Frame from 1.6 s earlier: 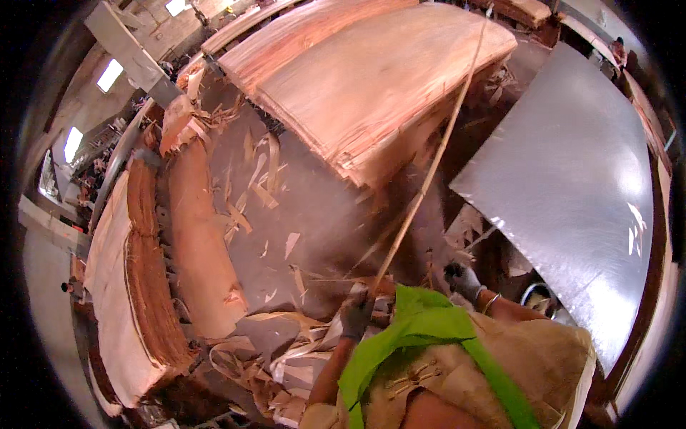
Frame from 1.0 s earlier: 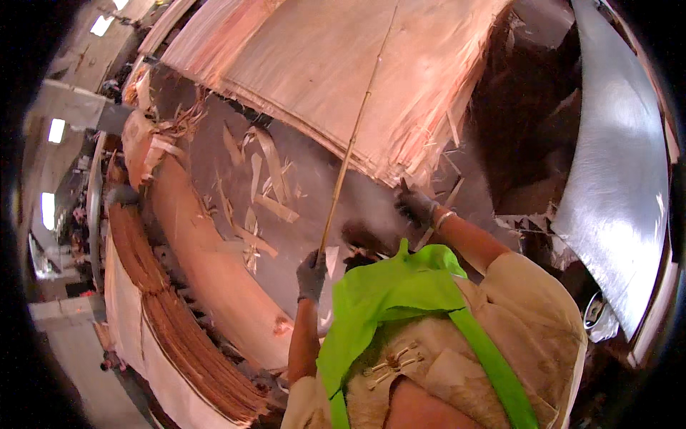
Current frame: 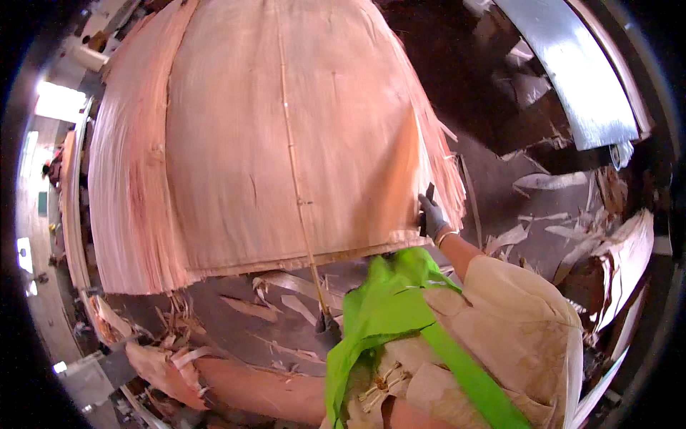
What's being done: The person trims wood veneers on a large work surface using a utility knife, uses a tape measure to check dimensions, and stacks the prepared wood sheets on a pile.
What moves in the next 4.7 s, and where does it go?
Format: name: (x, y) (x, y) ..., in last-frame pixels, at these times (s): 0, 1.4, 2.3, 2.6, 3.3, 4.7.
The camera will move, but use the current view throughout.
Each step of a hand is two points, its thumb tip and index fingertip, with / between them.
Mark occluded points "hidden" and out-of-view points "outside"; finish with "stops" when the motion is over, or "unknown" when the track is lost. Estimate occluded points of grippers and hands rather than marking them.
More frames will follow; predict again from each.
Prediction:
long thin bamboo stick: (292, 156) (278, 128) (272, 111) (272, 114) hidden hidden
large pale veneer sheet: (295, 134) (311, 130) (293, 110) (254, 111) (245, 115) (509, 167)
dark utility knife: (430, 194) (422, 221) (431, 206) (383, 151) (267, 239) (582, 229)
left hand: (330, 314)/(329, 307) (283, 293)/(288, 294) (275, 297)/(280, 295) (283, 275)/(281, 271) (356, 269)/(356, 259) (309, 275)/(319, 261)
right hand: (420, 197)/(421, 202) (419, 228)/(422, 226) (425, 213)/(430, 213) (370, 165)/(375, 148) (270, 251)/(273, 245) (572, 230)/(571, 231)

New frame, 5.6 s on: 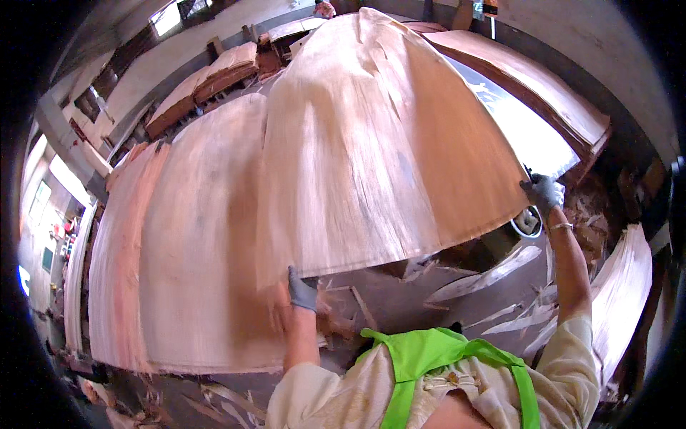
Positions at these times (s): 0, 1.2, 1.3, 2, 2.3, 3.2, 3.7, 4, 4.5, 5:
long thin bamboo stick: hidden hidden hidden (549, 189) (546, 179) (539, 120) (530, 108) (526, 104) (514, 99) (510, 101)
large pale veneer sheet: (375, 145) (445, 118) (440, 115) (471, 112) (479, 117) (507, 111) (529, 108) (529, 110) (514, 111) (503, 113)
dark utility knife: (531, 177) (540, 137) (534, 133) hidden hidden (586, 188) (570, 177) (553, 169) (548, 170) (546, 167)
left hand: (289, 267)/(300, 258) (416, 221)/(414, 217) (414, 215)/(412, 213) (462, 217)/(452, 215) (468, 206)/(465, 207) (460, 206)/(460, 208) (496, 186)/(497, 186) (499, 183)/(497, 180) (468, 209)/(464, 206) (464, 210)/(460, 210)
right hand: (524, 182)/(527, 186) (537, 144)/(540, 146) (532, 140)/(534, 144) (560, 211)/(563, 213) (549, 186)/(549, 187) (586, 187)/(587, 189) (566, 180)/(565, 186) (549, 164)/(547, 170) (548, 174)/(546, 173) (546, 170)/(544, 170)

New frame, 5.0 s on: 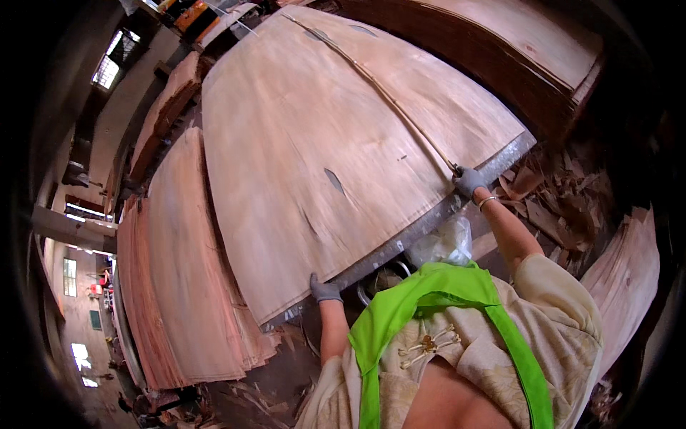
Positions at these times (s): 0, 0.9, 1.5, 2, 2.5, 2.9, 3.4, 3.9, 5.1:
long thin bamboo stick: (375, 85) (317, 164) hidden hidden hidden hidden hidden hidden (327, 84)
large pale veneer sheet: (338, 134) (348, 113) stops
small pink knotted veneer sheet: (624, 279) (624, 279) (624, 279) (624, 279) (636, 314) (655, 290) hidden hidden (562, 40)
dark utility knife: (457, 171) (390, 266) (530, 333) (588, 337) (589, 341) (596, 356) (595, 352) (648, 340) (619, 49)
left hand: (312, 272)/(319, 264) (353, 220)/(359, 214) (344, 216)/(342, 213) (470, 187)/(463, 178) (552, 187)/(552, 176) (578, 244)/(576, 242) (641, 282)/(638, 282) (671, 224)/(670, 228) outside
right hand: (455, 178)/(456, 175) (395, 274)/(395, 264) (527, 334)/(529, 335) (581, 342)/(587, 345) (587, 351)/(585, 352) (594, 363)/(595, 362) (593, 362)/(597, 359) unknown

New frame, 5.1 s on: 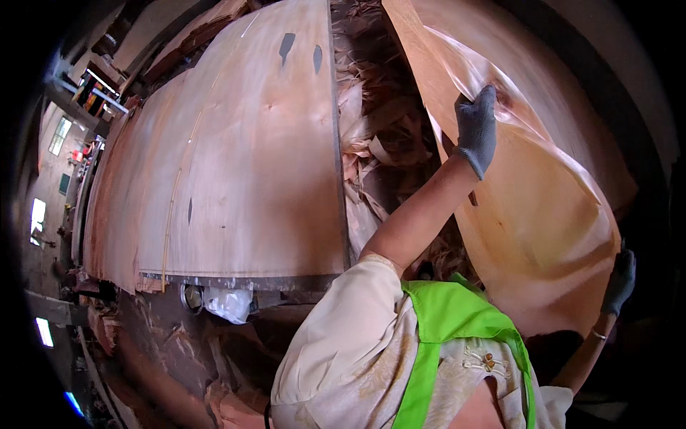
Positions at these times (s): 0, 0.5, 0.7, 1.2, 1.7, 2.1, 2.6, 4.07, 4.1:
small pink knotted veneer sheet: (525, 177) (491, 96) (448, 53) (323, 11) (256, 42) (290, 80) (306, 107) (287, 108) (285, 106)
dark utility knife: (623, 247) (575, 84) (545, 42) outside hidden hidden hidden (325, 42) (327, 43)
left hand: (487, 88)/(496, 91) (415, 33)/(419, 33) (368, 10)/(375, 10) (217, 12)/(223, 9) (215, 69)/(199, 72) (295, 113)/(293, 113) (328, 137)/(324, 137) (315, 137)/(314, 130) (314, 140)/(313, 134)
right hand: (620, 258)/(624, 248) (601, 108)/(597, 100) (552, 48)/(548, 41) outside outside (344, 21)/(339, 20) (350, 43)/(346, 43) (319, 41)/(322, 44) (322, 41)/(325, 45)

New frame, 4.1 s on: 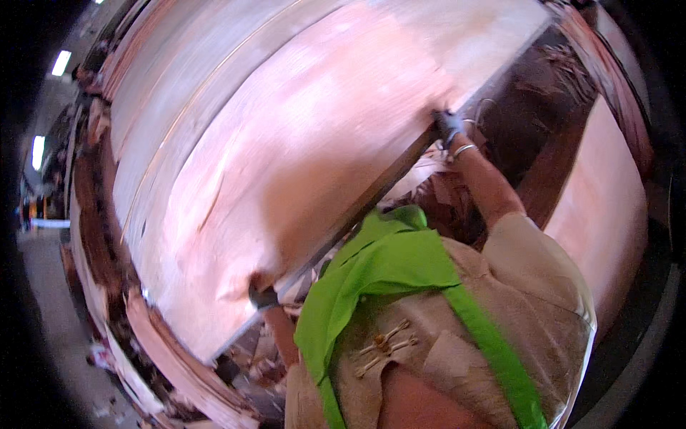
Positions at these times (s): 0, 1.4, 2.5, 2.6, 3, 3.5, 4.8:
small pink knotted veneer sheet: (305, 145) (312, 172) (300, 175) (284, 182) stops
dark utility knife: (437, 118) (469, 114) (373, 169) (328, 201) (258, 253) (255, 255) (253, 243)
left hand: (248, 276)/(252, 271) (252, 284)/(255, 285) (270, 269)/(249, 274) (253, 266)/(235, 269) (248, 263)/(231, 265) (248, 265)/(234, 261) (242, 257)/(221, 266)
right hand: (434, 108)/(434, 115) (460, 106)/(469, 114) (377, 181)/(373, 175) (339, 211)/(331, 203) (270, 252)/(256, 246) (264, 256)/(263, 248) (258, 242)/(259, 236)

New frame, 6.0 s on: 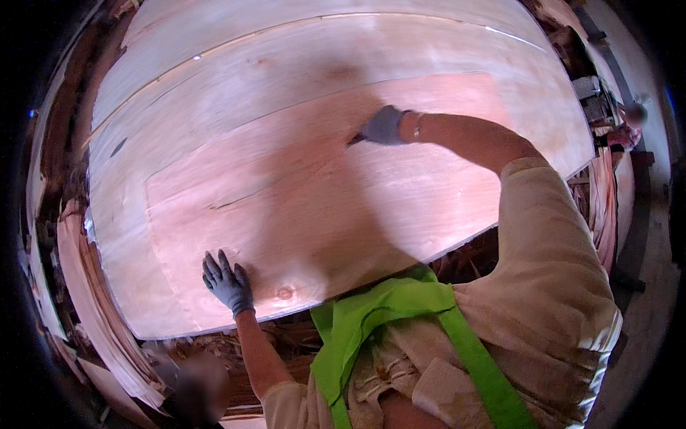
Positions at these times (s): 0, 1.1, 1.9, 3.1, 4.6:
dark utility knife: (357, 138) (465, 124) (512, 183) (493, 186) (521, 200)
left hand: (235, 265)/(219, 250) (364, 152)/(357, 130) (389, 147)/(374, 125) (440, 217)/(432, 201) (436, 213)/(427, 199)
right hand: (363, 141)/(365, 137) (470, 127)/(459, 123) (515, 187)/(512, 184) (501, 181)/(497, 178) (519, 204)/(512, 198)

